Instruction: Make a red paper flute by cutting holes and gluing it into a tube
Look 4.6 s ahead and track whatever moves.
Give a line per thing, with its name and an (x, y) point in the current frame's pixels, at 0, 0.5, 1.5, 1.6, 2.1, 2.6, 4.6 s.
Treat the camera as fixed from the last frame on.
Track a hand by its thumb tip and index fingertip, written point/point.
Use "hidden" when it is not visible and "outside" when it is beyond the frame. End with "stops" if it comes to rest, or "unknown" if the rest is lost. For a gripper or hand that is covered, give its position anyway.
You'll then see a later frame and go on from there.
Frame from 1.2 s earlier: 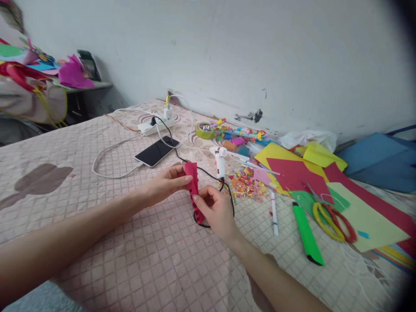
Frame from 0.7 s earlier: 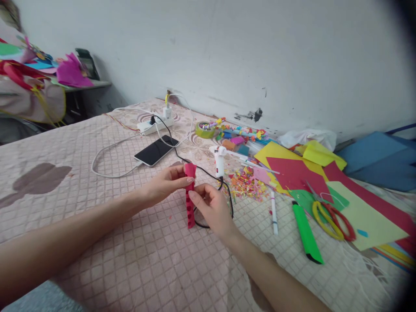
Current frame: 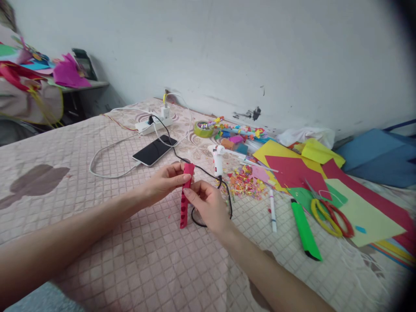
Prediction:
red paper flute with holes: (186, 196) (186, 196) (183, 199) (183, 198) (186, 202) (185, 201) (179, 206)
left hand: (193, 177)/(191, 177) (192, 176)/(190, 177) (192, 178)/(187, 178) (192, 178)/(188, 177) (201, 188)/(192, 174) (202, 189)/(195, 178) (197, 185)/(196, 183)
right hand: (185, 189)/(190, 196) (186, 186)/(188, 196) (188, 185)/(188, 196) (196, 178)/(194, 187) (194, 175)/(196, 179) (205, 169)/(201, 174) (219, 168)/(217, 173)

